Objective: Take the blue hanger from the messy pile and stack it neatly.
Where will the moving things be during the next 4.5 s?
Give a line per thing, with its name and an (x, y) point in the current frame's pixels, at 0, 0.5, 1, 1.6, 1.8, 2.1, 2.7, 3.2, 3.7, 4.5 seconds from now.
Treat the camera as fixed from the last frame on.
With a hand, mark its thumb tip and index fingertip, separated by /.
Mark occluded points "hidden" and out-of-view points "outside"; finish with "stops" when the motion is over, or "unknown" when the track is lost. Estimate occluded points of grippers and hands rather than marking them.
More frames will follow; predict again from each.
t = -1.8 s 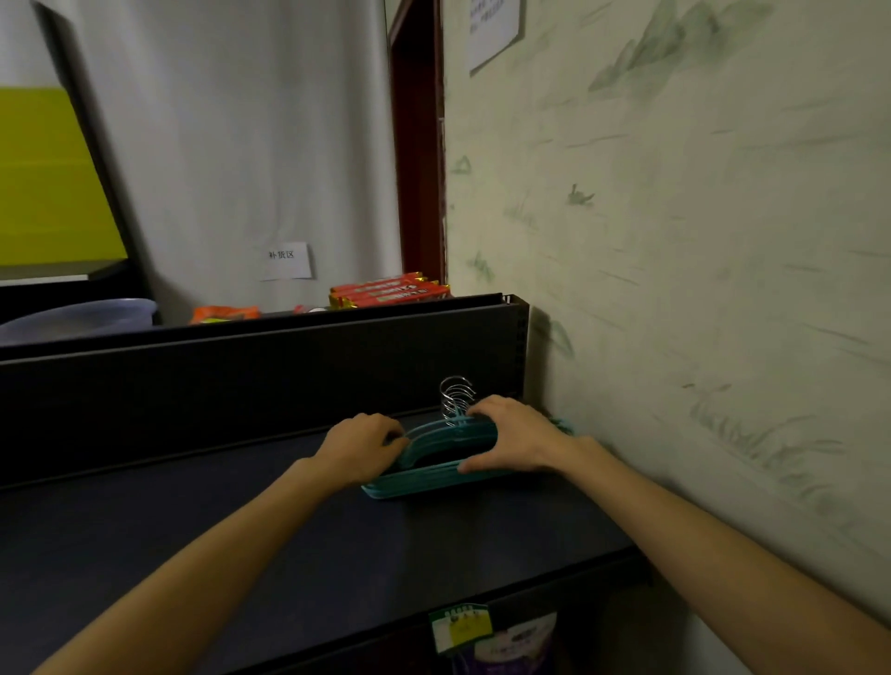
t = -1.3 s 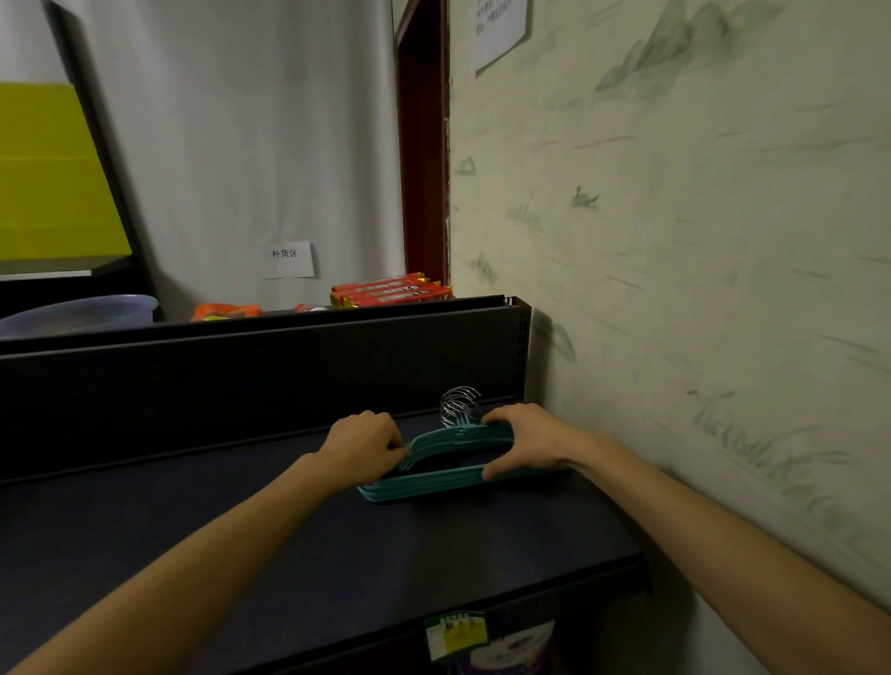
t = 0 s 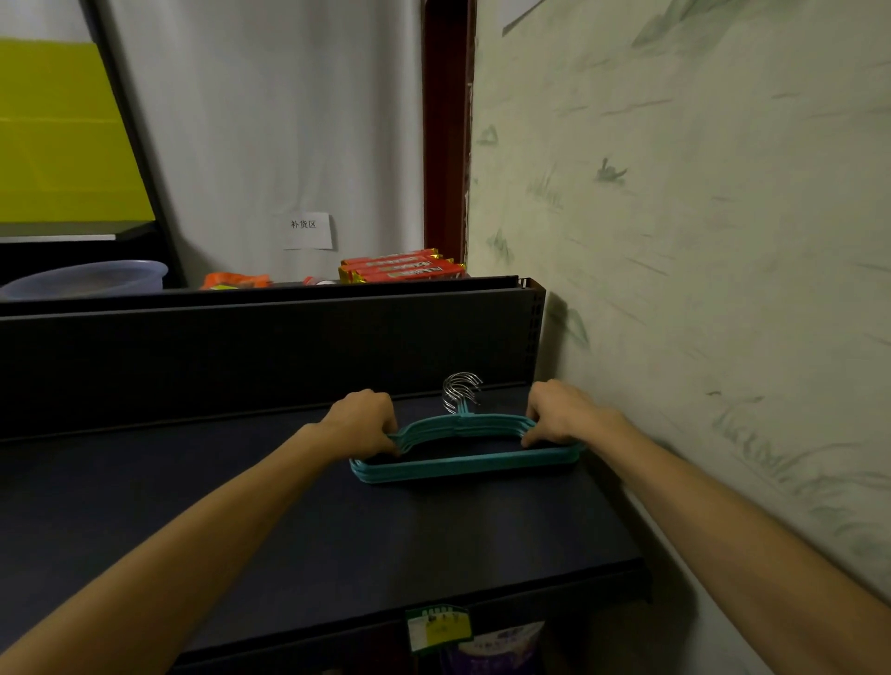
stack of teal hangers: (464, 444) (429, 449) stops
left hand: (399, 446)/(388, 446) (345, 440)/(333, 400) outside outside outside outside outside outside outside outside
right hand: (522, 441)/(535, 431) (421, 421)/(454, 374) outside outside outside outside outside outside outside outside

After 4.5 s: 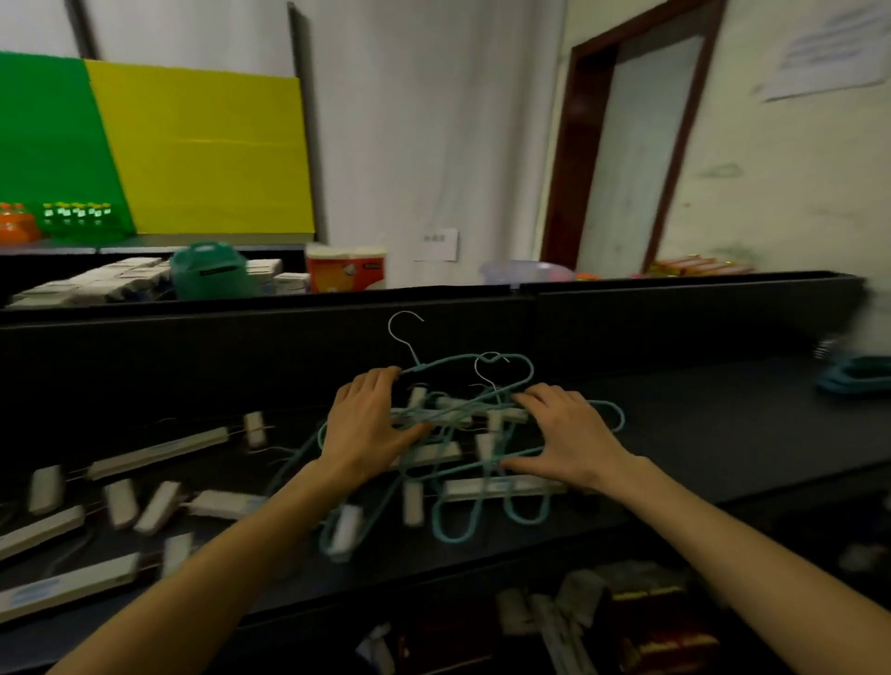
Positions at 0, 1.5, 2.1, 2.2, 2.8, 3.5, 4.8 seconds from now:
stack of teal hangers: (856, 374) (856, 374) (856, 374) (856, 374) (890, 367) outside outside
teal plastic hanger: (425, 387) outside outside outside hidden hidden hidden
teal plastic hanger: (501, 434) outside outside outside hidden hidden hidden
left hand: (434, 416)/(397, 364) outside/(860, 352) outside/(828, 342) outside/(817, 340) (843, 363)/(827, 370) (821, 369)/(812, 371) (704, 430)/(632, 399)
right hand: (500, 464)/(513, 395) outside outside outside outside/(876, 349) outside (744, 401)/(708, 360)

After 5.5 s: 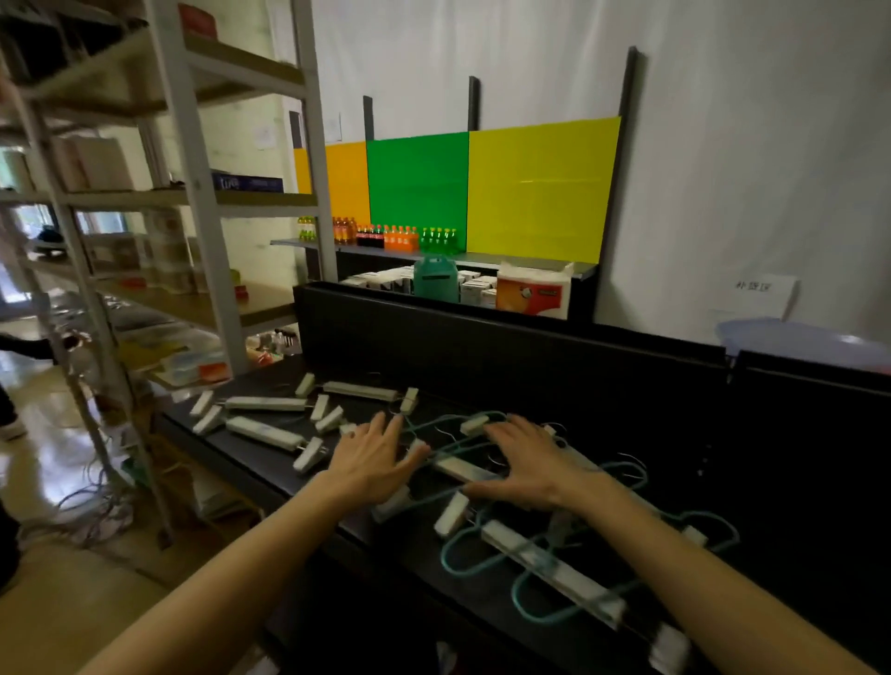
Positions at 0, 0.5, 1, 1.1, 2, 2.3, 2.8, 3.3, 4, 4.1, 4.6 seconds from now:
teal plastic hanger: (425, 443) (418, 422) (386, 391) (384, 391) outside outside outside outside hidden hidden hidden
teal plastic hanger: (466, 480) (458, 469) (421, 450) (414, 445) outside hidden hidden hidden hidden hidden hidden
left hand: (430, 444)/(404, 412) (433, 432)/(414, 419) (397, 393)/(394, 365) (393, 394)/(392, 364) outside unknown
right hand: (465, 485)/(479, 426) (461, 484)/(477, 416) (417, 460)/(453, 414) (411, 459)/(448, 414) outside unknown

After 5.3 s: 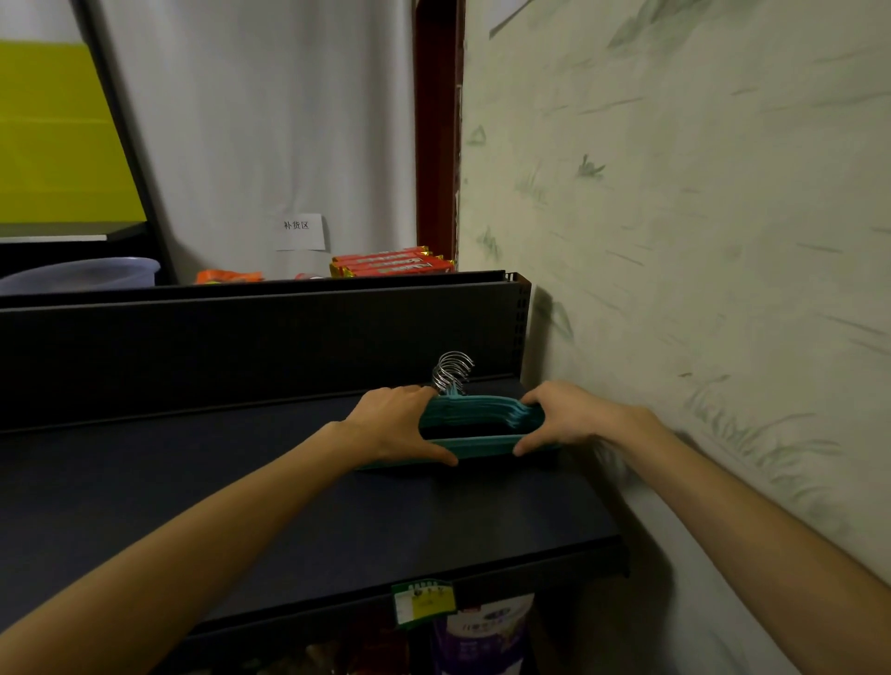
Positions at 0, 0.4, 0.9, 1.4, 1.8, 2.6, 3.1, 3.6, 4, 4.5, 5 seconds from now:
teal plastic hanger: hidden hidden hidden hidden outside outside outside outside outside (241, 461) (387, 369)
teal plastic hanger: hidden hidden hidden hidden outside outside outside outside outside (403, 596) (478, 430)
left hand: (460, 455)/(438, 403) (430, 418)/(403, 420) (397, 425)/(377, 417) (366, 407)/(344, 379) outside outside outside outside outside (197, 515)/(206, 417) (381, 396)/(368, 321)
right hand: (511, 453)/(517, 421) (499, 423)/(511, 416) (510, 419)/(528, 411) (449, 380)/(481, 339) (48, 480)/(125, 403) outside outside outside outside outside/(405, 575) (440, 475)/(483, 403)

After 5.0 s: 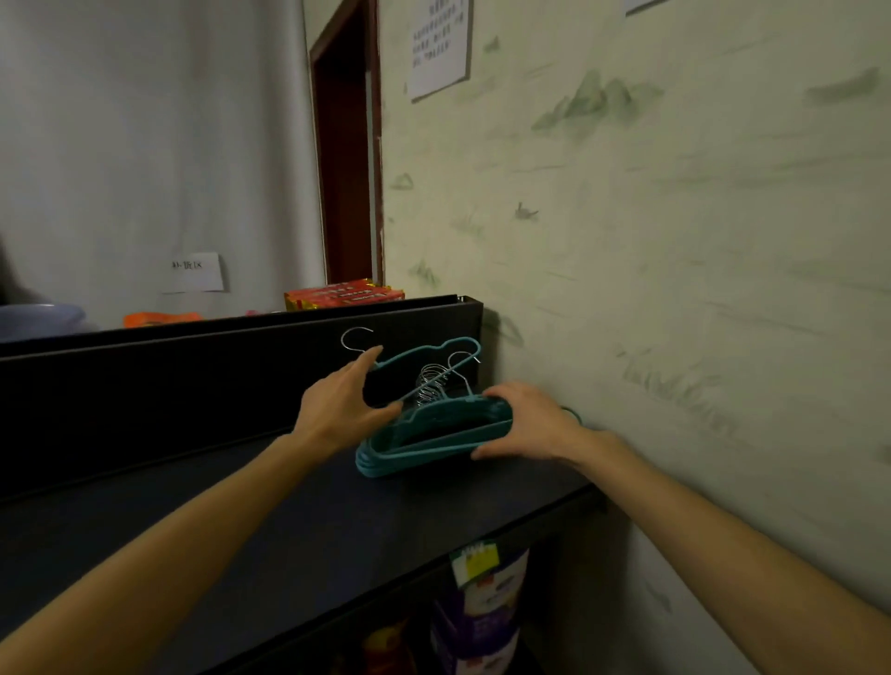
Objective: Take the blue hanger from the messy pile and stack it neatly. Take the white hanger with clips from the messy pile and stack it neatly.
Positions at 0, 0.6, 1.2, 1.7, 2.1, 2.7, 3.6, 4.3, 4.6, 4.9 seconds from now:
teal plastic hanger: (390, 383) (385, 396) (444, 409) hidden hidden hidden hidden hidden hidden hidden
teal plastic hanger: (473, 425) (445, 423) hidden hidden hidden hidden hidden hidden hidden hidden
left hand: (404, 402)/(379, 340) (413, 405)/(387, 369) (472, 417)/(459, 369) (464, 420)/(433, 392) (405, 421)/(391, 433) (400, 431)/(383, 430) (307, 432)/(266, 411) unknown
right hand: (471, 456)/(483, 397) (463, 436)/(457, 389) (498, 419)/(503, 350) (499, 424)/(493, 390) (492, 409)/(515, 402) (493, 411)/(505, 405) (389, 386)/(401, 344) outside outside unknown

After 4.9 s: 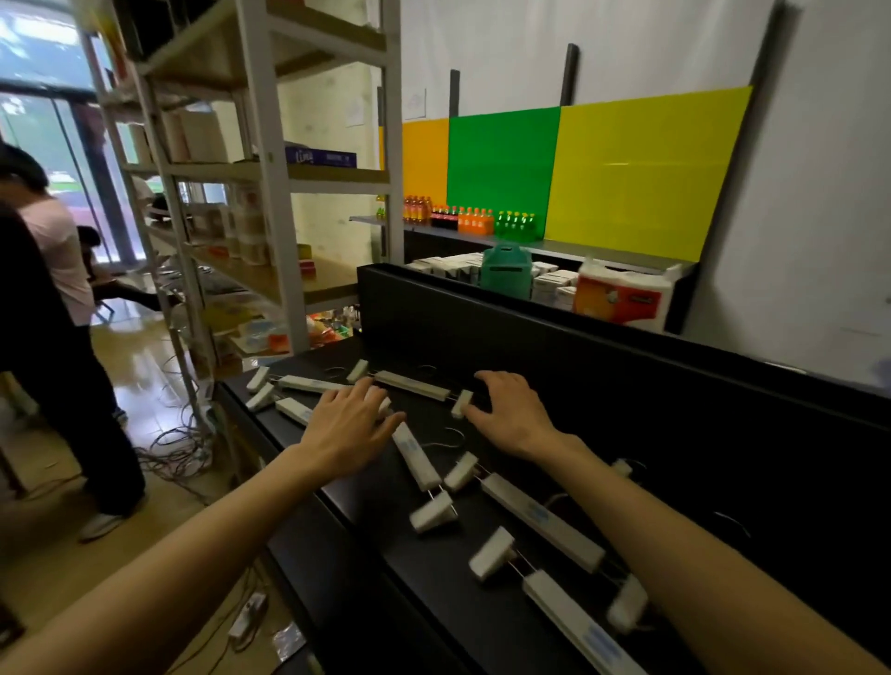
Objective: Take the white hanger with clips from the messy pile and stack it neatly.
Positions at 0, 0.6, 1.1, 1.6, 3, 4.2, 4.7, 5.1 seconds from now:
white clip hanger: (313, 385) (322, 379) (340, 357) (389, 344) outside outside outside outside
white clip hanger: (412, 385) (405, 382) (398, 358) (449, 348) outside outside outside outside
left hand: (398, 410)/(386, 388) (352, 387)/(358, 382) (355, 367)/(372, 352) (405, 361)/(425, 337) outside outside outside outside
right hand: (459, 407)/(475, 370) (423, 400)/(435, 386) (420, 376)/(429, 366) (478, 380)/(494, 362) outside outside outside outside

